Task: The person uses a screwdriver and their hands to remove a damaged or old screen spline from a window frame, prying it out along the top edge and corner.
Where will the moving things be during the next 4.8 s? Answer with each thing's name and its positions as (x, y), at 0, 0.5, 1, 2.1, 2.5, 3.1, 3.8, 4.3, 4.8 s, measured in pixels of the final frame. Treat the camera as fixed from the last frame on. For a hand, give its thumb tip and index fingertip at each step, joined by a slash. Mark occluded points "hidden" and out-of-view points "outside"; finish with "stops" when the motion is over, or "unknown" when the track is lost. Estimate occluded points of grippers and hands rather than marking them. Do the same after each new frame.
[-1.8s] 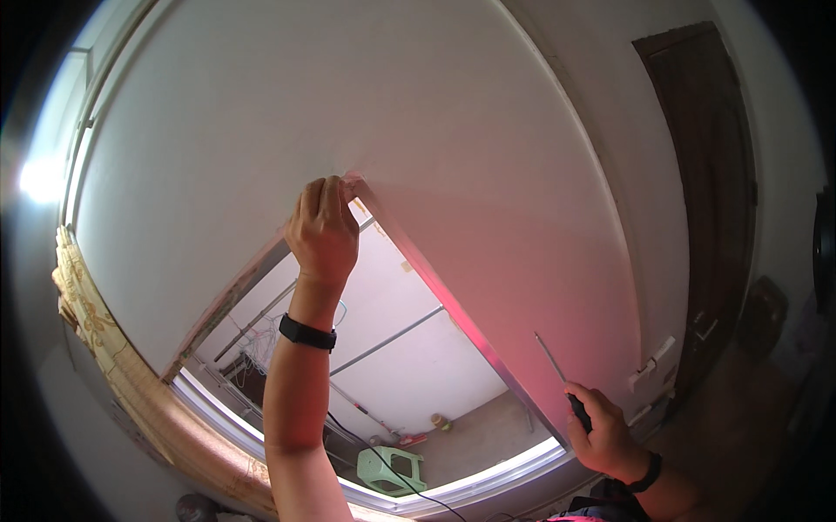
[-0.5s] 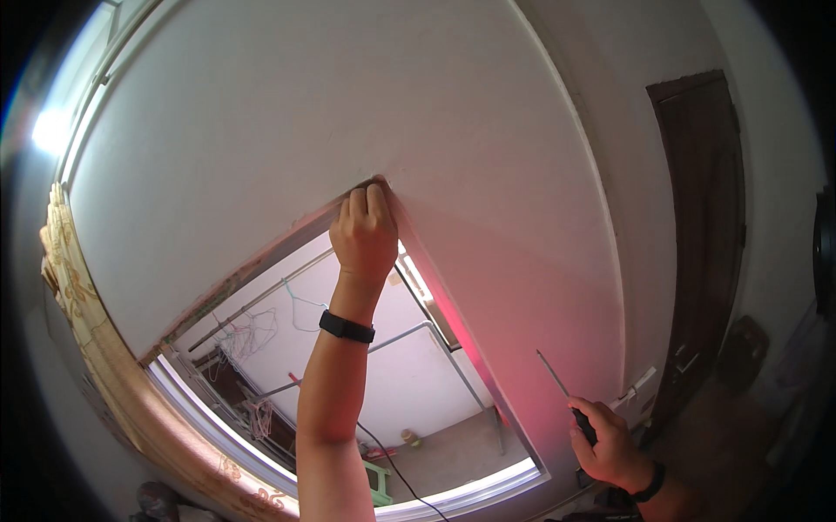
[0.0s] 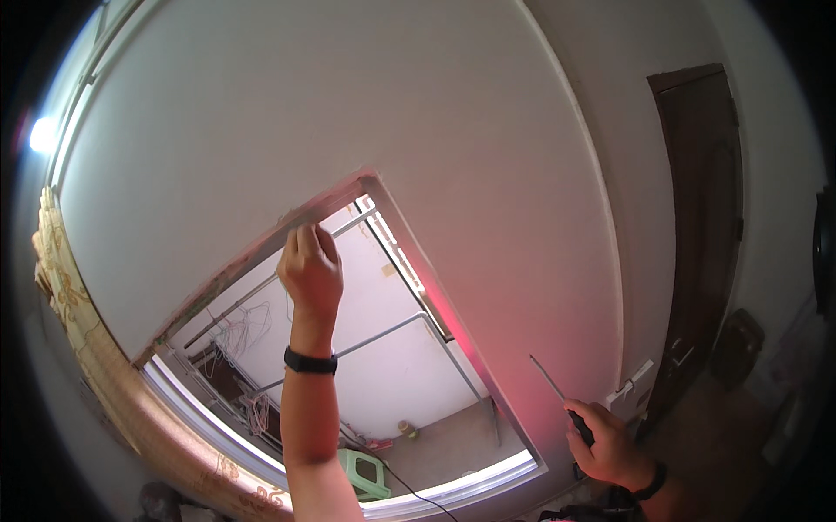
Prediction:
screwdriver with black and orange handle: (564, 401) (520, 409) (548, 410) (561, 302) (474, 329) (484, 324) (478, 321) (474, 317) (476, 335)
left hand: (321, 223)/(319, 237) (399, 433)/(402, 430) (376, 504)/(380, 511) outside (308, 505)/(303, 502) (441, 468)/(435, 460) (445, 461)/(439, 453) (458, 457)/(452, 447) (460, 460)/(454, 450)
right hand: (571, 434)/(569, 404) (532, 439)/(523, 410) (569, 433)/(555, 412) (591, 332)/(564, 298) (492, 368)/(473, 323) (499, 371)/(484, 332) (492, 373)/(476, 332) (489, 369)/(475, 325) (497, 377)/(480, 338)

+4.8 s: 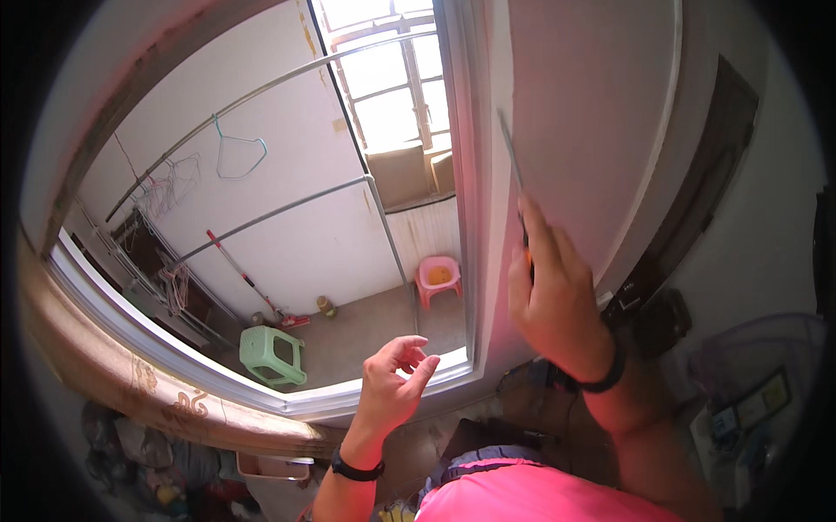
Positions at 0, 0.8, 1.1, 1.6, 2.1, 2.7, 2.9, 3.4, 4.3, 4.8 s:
screwdriver with black and orange handle: (521, 191) (503, 304) (496, 340) (500, 314) (493, 368) (538, 377) (595, 352) (696, 234) (564, 79) (552, 104)
left hand: (438, 359)/(429, 344) (411, 377)/(402, 365) (409, 387)/(401, 375) (421, 385)/(413, 375) (416, 391)/(407, 382) (474, 307)/(463, 286) (482, 287)/(476, 285) (361, 267)/(363, 274) (476, 154)/(460, 158) (506, 111)/(485, 123)
right hand: (532, 255)/(532, 195) (504, 342)/(507, 307) (493, 371)/(498, 344) (499, 352)/(504, 320) (493, 390)/(494, 368) (554, 402)/(543, 380) (607, 385)/(599, 358) (713, 285)/(705, 247) (591, 154)/(579, 88) (572, 171)/(562, 110)

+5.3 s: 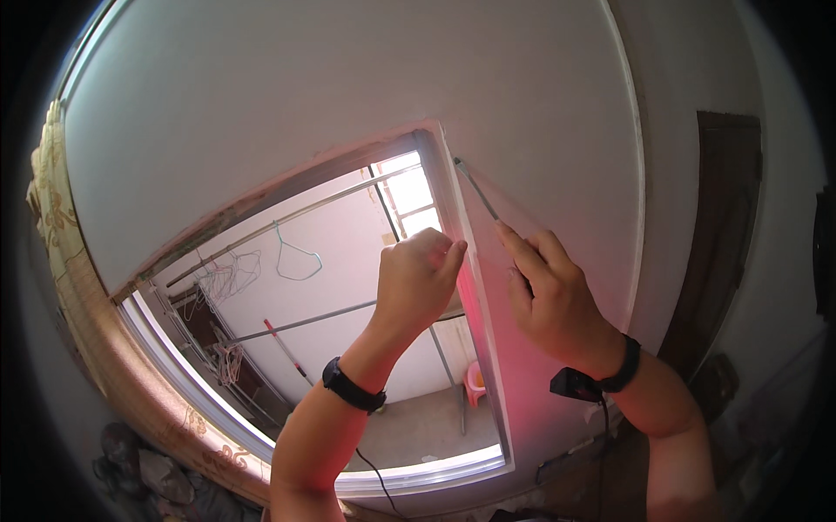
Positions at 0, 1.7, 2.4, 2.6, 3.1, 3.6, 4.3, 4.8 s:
screwdriver with black and orange handle: (498, 221) (460, 280) (371, 389) (391, 346) (508, 181) (473, 141) (473, 135) (448, 174)
right hand: (518, 277)/(503, 226) (508, 303)/(467, 290) (398, 422)/(397, 401) (418, 372)/(418, 356) (547, 202)/(535, 178) (512, 157)/(501, 137) (512, 141)/(502, 125) (491, 194)/(477, 170)

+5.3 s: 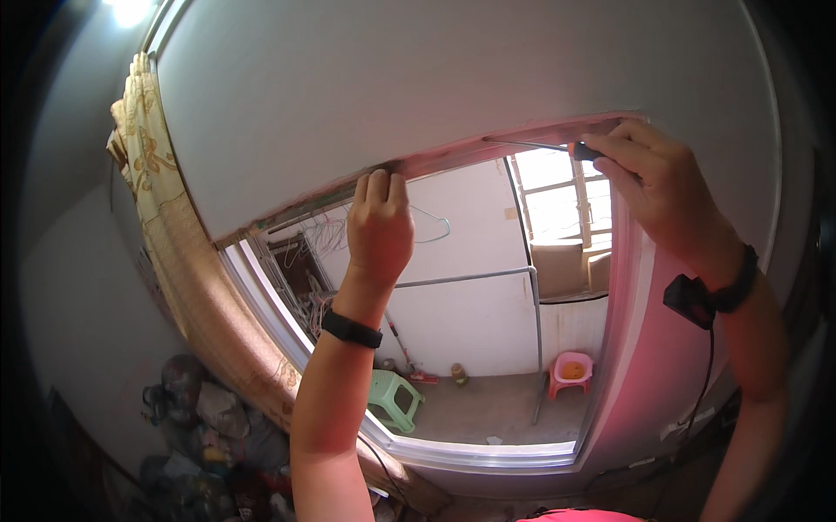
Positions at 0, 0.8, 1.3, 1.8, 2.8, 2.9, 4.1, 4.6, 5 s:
screwdriver with black and orange handle: (566, 149) (473, 149) (492, 144) (582, 134) (582, 132) (579, 133) (423, 168) (469, 162) (430, 169)
left hand: (391, 192)/(397, 179) (400, 195)/(401, 177) (398, 190)/(400, 177) (394, 185)/(397, 174) (397, 192)/(396, 175) (397, 192)/(396, 175) (407, 192)/(410, 176) stops
right hand: (601, 168)/(592, 147) (510, 157)/(501, 145) (545, 150)/(525, 134) (629, 144)/(609, 117) (625, 144)/(605, 117) (622, 144)/(601, 116) (480, 176)/(464, 166) (510, 172)/(497, 157) (475, 182)/(461, 168)

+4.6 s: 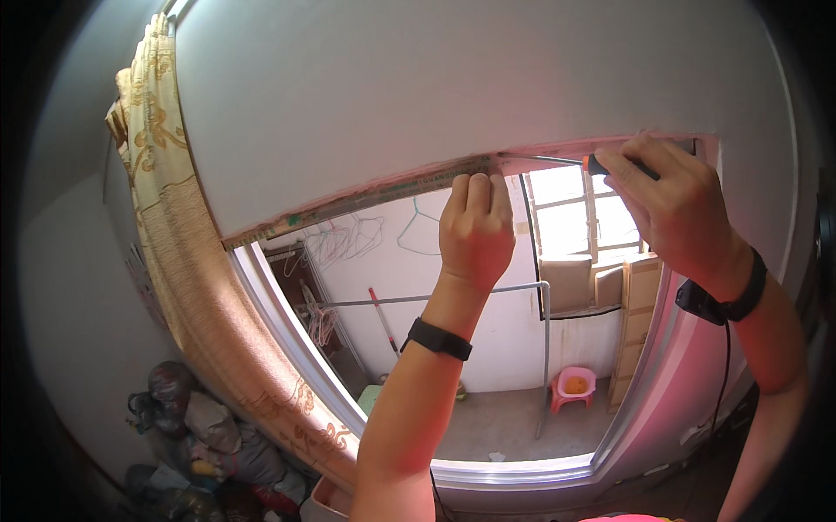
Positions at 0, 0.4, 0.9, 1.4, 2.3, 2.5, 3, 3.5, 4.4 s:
screwdriver with black and orange handle: (581, 163) (537, 167) (682, 162) (664, 160) (660, 209) (660, 205) stops
thin worn spline strip: (368, 194) (368, 194) (368, 194) (368, 194) (411, 182) (410, 182) (373, 188) (385, 188) (337, 201)
left hand: (488, 198)/(493, 176) (490, 195)/(493, 176) (475, 186)/(479, 177) (514, 180)/(511, 171) (555, 160)/(552, 162) (552, 152)/(550, 160) (480, 168)/(477, 177) (545, 164)/(518, 170) (348, 193)/(358, 193)
right hand: (619, 178)/(614, 161) (582, 185)/(573, 169) (710, 184)/(705, 163) (698, 180)/(686, 163) (685, 219)/(681, 208) (685, 219)/(681, 208) (685, 219)/(682, 207) (688, 218)/(683, 205) (691, 212)/(686, 194)

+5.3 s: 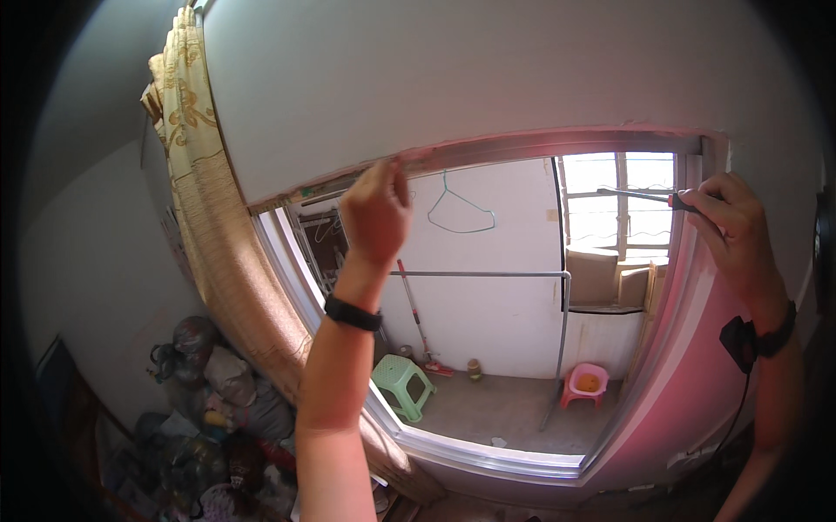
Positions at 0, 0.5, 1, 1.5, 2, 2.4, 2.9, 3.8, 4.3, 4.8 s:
screwdriver with black and orange handle: (666, 198) (669, 198) (671, 224) (622, 349) (589, 441) (601, 432) (553, 417) (430, 515) outside outside
thin worn spline strip: (380, 163) (341, 186) (332, 323) (403, 442) (440, 507) hidden hidden hidden hidden hidden
left hand: (393, 162)/(390, 176) (304, 206)/(301, 220) (303, 318)/(306, 319) (402, 441)/(394, 434) (430, 507)/(426, 502) (436, 480)/(432, 470) (566, 501)/(571, 484) outside/(439, 520) outside outside
right hand: (696, 216)/(690, 197) (702, 216)/(694, 194) (704, 240)/(694, 220) (654, 359)/(643, 342) (612, 446)/(607, 440) (614, 444)/(614, 429) (565, 444)/(571, 413) unknown

